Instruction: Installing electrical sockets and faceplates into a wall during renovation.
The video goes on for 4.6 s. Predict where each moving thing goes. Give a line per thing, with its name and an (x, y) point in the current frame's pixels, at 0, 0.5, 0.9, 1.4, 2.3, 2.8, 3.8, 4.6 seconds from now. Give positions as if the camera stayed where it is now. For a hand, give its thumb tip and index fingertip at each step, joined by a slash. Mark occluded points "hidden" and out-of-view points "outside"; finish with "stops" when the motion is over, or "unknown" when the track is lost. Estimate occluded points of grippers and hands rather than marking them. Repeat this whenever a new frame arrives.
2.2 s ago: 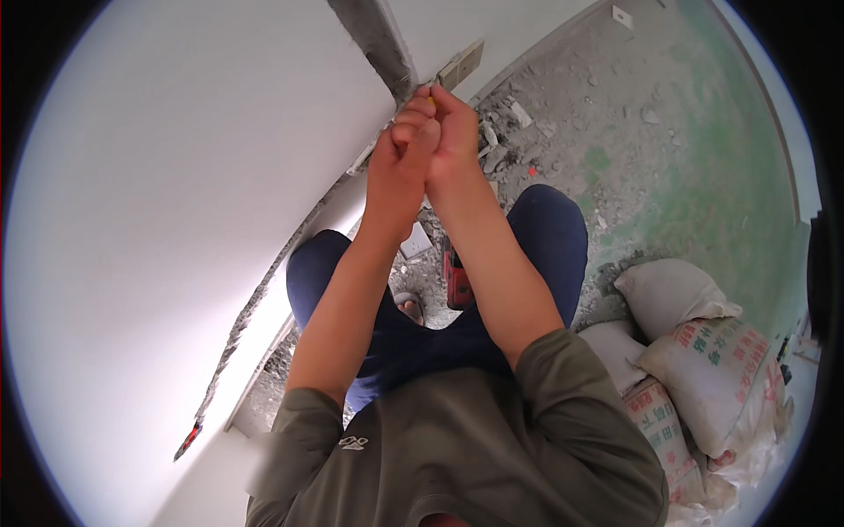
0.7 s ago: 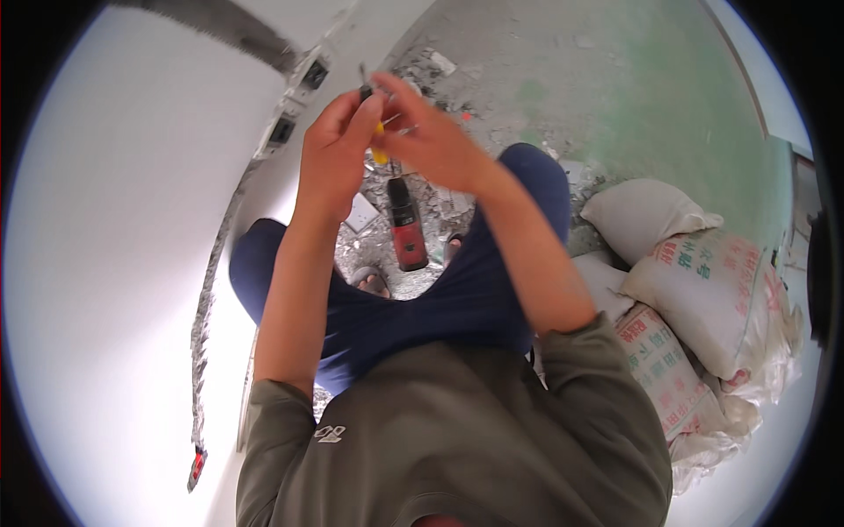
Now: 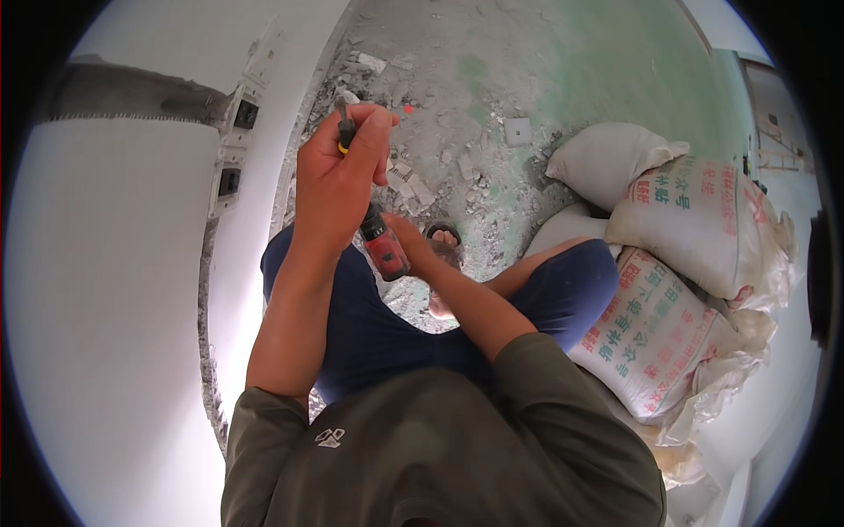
red cordless drill: (382, 246) (431, 209) (431, 163) (434, 152) (430, 146) (414, 149) (382, 156) (381, 162)
yellow-handled pliers: (346, 134) (420, 119) (382, 142) (388, 144) (395, 147) (383, 147) (355, 163) (330, 150)
left hand: (381, 118)/(395, 123) (452, 109)/(459, 109) (396, 93)/(397, 95) (398, 80)/(404, 96) (406, 69)/(405, 79) (391, 70)/(390, 80) (357, 87)/(359, 90) (331, 73)/(336, 91)
right hand: (384, 251)/(380, 217) (408, 193)/(413, 183) (410, 154)/(423, 139) (439, 178)/(442, 159) (531, 364)/(553, 376) (511, 397)/(527, 406) (446, 174)/(454, 140) (369, 135)/(361, 140)

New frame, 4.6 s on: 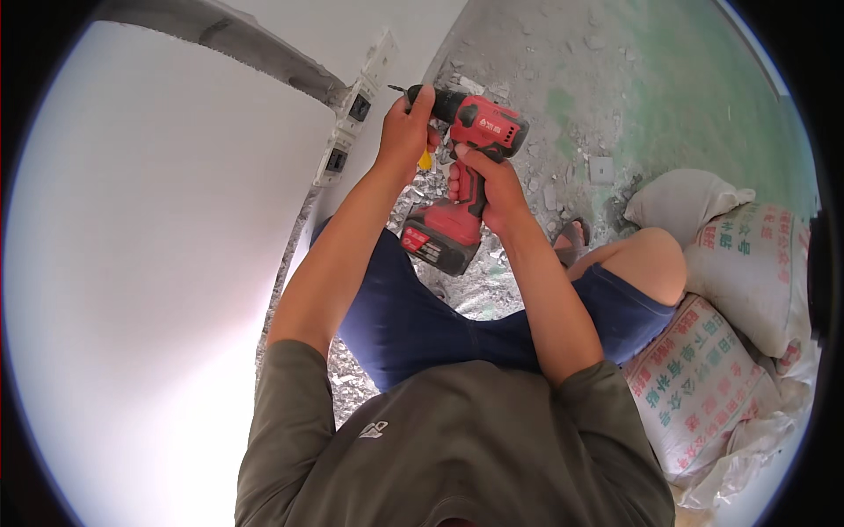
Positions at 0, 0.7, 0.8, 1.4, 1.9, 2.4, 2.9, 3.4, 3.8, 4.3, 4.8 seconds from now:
red cordless drill: (470, 171) (455, 165) (453, 164) (459, 169) (470, 163) (466, 148) (463, 147) (466, 143) (471, 141) (478, 140) (484, 143)
yellow-handled pliers: (425, 157) (415, 160) (414, 160) (405, 159) (402, 150) (375, 119) (371, 119) (373, 117) (370, 118) (395, 156) (403, 146)
white socket base plate: (380, 58) (380, 58) (380, 58) (380, 58) (380, 58) (380, 58) (380, 58) (380, 58) (380, 58) (365, 71) (373, 70)
left hand: (430, 87)/(434, 105) (436, 93)/(421, 95) (435, 89)/(422, 96) (438, 100)/(431, 107) (404, 91)/(409, 95) (391, 112)/(388, 96) (387, 111)/(383, 98) (390, 108)/(383, 96) (387, 109)/(381, 96) (387, 107)/(380, 95) (393, 104)/(387, 92)
right hand: (461, 148)/(454, 152) (445, 146)/(430, 140) (446, 145)/(431, 140) (456, 142)/(448, 142) (463, 140)/(454, 138) (455, 129)/(441, 122) (452, 129)/(440, 123) (454, 124)/(441, 119) (458, 118)/(451, 116) (465, 118)/(458, 117) (476, 119)/(464, 113)

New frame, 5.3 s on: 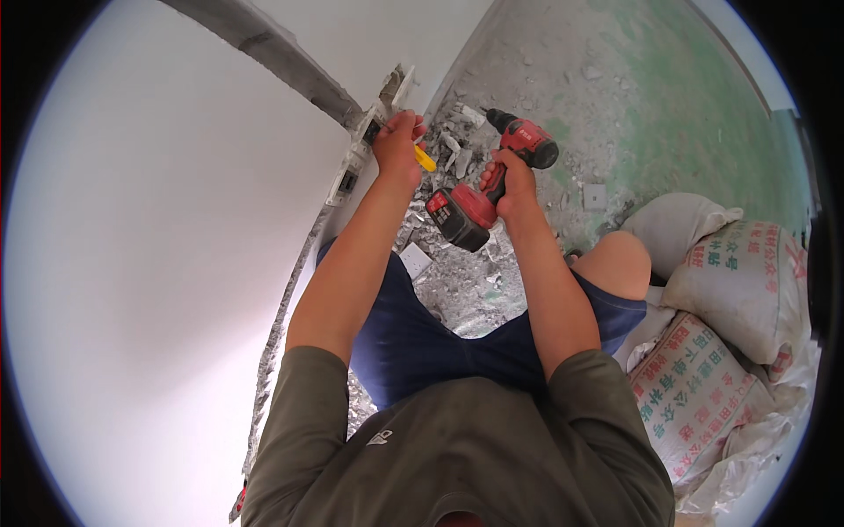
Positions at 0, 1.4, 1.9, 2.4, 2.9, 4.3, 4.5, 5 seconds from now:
red cordless drill: (498, 177) (547, 189) (504, 193) (496, 185) stops
yellow-handled pliers: (422, 155) (476, 129) (480, 121) (525, 152) (519, 146) (499, 195) (502, 192) (472, 196)
white socket base plate: (405, 90) (506, 101) (506, 91) (544, 127) (551, 118) (562, 182) (569, 174) (568, 166)
left hand: (410, 111)/(409, 113) (498, 119)/(497, 119) (502, 114)/(502, 114) (537, 150)/(536, 145) (538, 144)/(543, 143) (540, 163)/(540, 159) (538, 154)/(537, 151) (500, 159)/(499, 154)
right hand: (493, 153)/(494, 153) (528, 204)/(536, 203) (521, 216)/(534, 201) (586, 140)/(586, 125) (566, 136)/(574, 120) (553, 188)/(563, 179) (560, 177)/(566, 172) (576, 175)/(577, 176)

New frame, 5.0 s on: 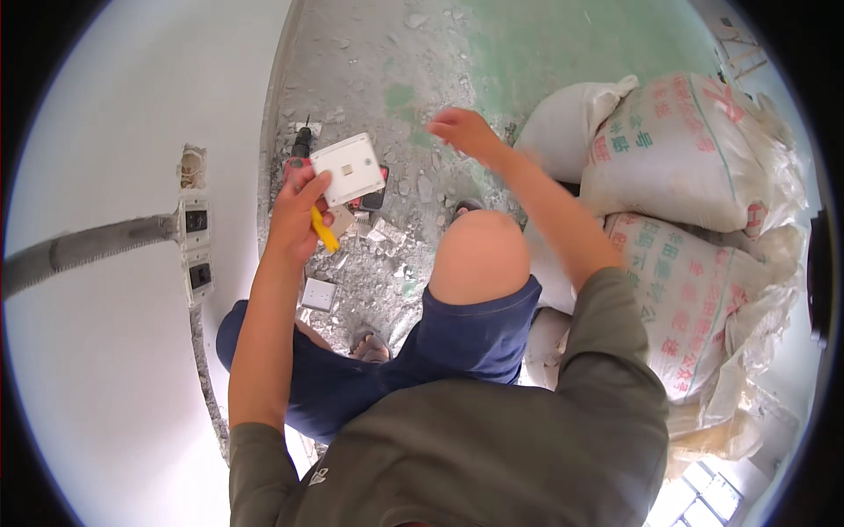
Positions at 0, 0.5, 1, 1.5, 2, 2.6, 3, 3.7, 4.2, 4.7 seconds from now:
yellow-handled pliers: (319, 225) (311, 224) (328, 209) (302, 198) (281, 213) (269, 218) (269, 216) stops
white socket base plate: (347, 169) (327, 170) (351, 148) (318, 124) (273, 136) (267, 114) (255, 108) (253, 105) (257, 118) (273, 126)
beige faceplate cover with grey back: hidden (467, 140) (469, 104) (342, 108) (258, 168) (211, 183) (195, 182) (194, 170) (215, 119) (255, 61)
left hand: (326, 174)/(327, 167) (306, 175)/(305, 173) (325, 156)/(327, 153) (284, 136)/(294, 128) (258, 146)/(280, 133) (271, 162)/(265, 137) (260, 158)/(254, 135) (255, 159)/(241, 137) (227, 151)/(241, 132) (233, 154)/(250, 140)
right hand: (430, 137)/(434, 136) (459, 160)/(466, 159) (482, 118)/(489, 114) (401, 57)/(401, 62) (319, 89)/(325, 89) (303, 123)/(286, 86) (309, 156)/(228, 107) (305, 119)/(226, 104) (308, 142)/(288, 53) (373, 36)/(304, 39)

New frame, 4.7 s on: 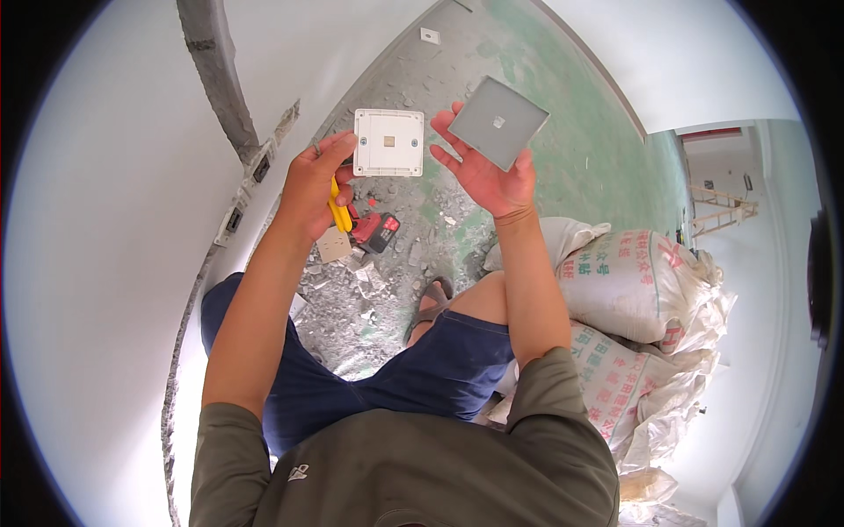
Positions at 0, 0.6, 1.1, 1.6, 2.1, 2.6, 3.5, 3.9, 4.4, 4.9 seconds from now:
yellow-handled pliers: (336, 202) (337, 203) (338, 202) (339, 202) (339, 200) (342, 200) (354, 215) (342, 204) (334, 165) (351, 171)
white socket base plate: (389, 142) (390, 144) (391, 144) (388, 136) (384, 131) (384, 129) (391, 131) (375, 114) (391, 118) (404, 125)
beige faceplate cover with grey back: (498, 123) (501, 125) (501, 132) (487, 121) (478, 128) (465, 123) (420, 127) (476, 146) (444, 138) (419, 130)
left hand: (349, 139)/(357, 137) (349, 136)/(362, 141) (351, 138)/(361, 140) (352, 137)/(359, 133) (352, 136)/(356, 131) (350, 135)/(356, 130) (373, 146)/(375, 140) (349, 129)/(353, 120) (368, 139)/(368, 128) (381, 152)/(383, 142)
right hand: (530, 150)/(459, 104) (546, 154)/(461, 106) (544, 167)/(453, 110) (540, 137)/(450, 109) (539, 139)/(444, 114) (475, 142)/(446, 116) (399, 166)/(426, 125) (478, 192)/(453, 112) (434, 182)/(433, 120) (392, 170)/(429, 128)

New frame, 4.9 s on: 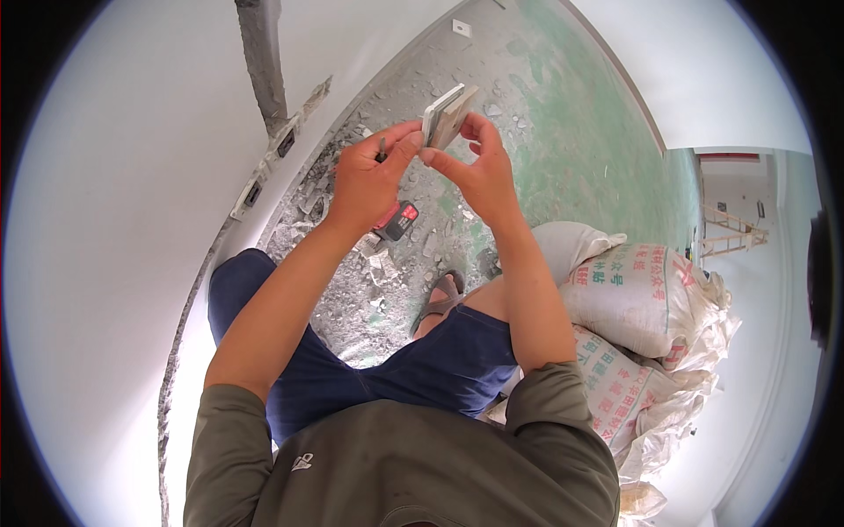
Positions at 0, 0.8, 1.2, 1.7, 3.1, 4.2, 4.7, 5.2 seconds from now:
yellow-handled pliers: (381, 154) (387, 156) (380, 154) (376, 145) (364, 196) stops
white socket base plate: (440, 113) (443, 115) (437, 114) (445, 124) (422, 143) (419, 157) (421, 159) (412, 156)
beige faceplate cover with grey back: (454, 120) (449, 123) (441, 126) (438, 144) (423, 144) (423, 151) (423, 158) (414, 148)
left hand: (415, 139)/(416, 129) (417, 144)/(418, 131) (422, 148)/(415, 132) (412, 140)/(411, 128) (408, 136)/(402, 135) (389, 132)/(399, 143) (395, 139)/(400, 147) (384, 129)/(388, 140)
right hand: (423, 158)/(463, 119) (420, 159)/(457, 118) (416, 165)/(457, 122) (465, 135)/(468, 117) (433, 184)/(450, 103) (428, 192)/(436, 139) (429, 198)/(436, 143) (452, 146)/(442, 153)

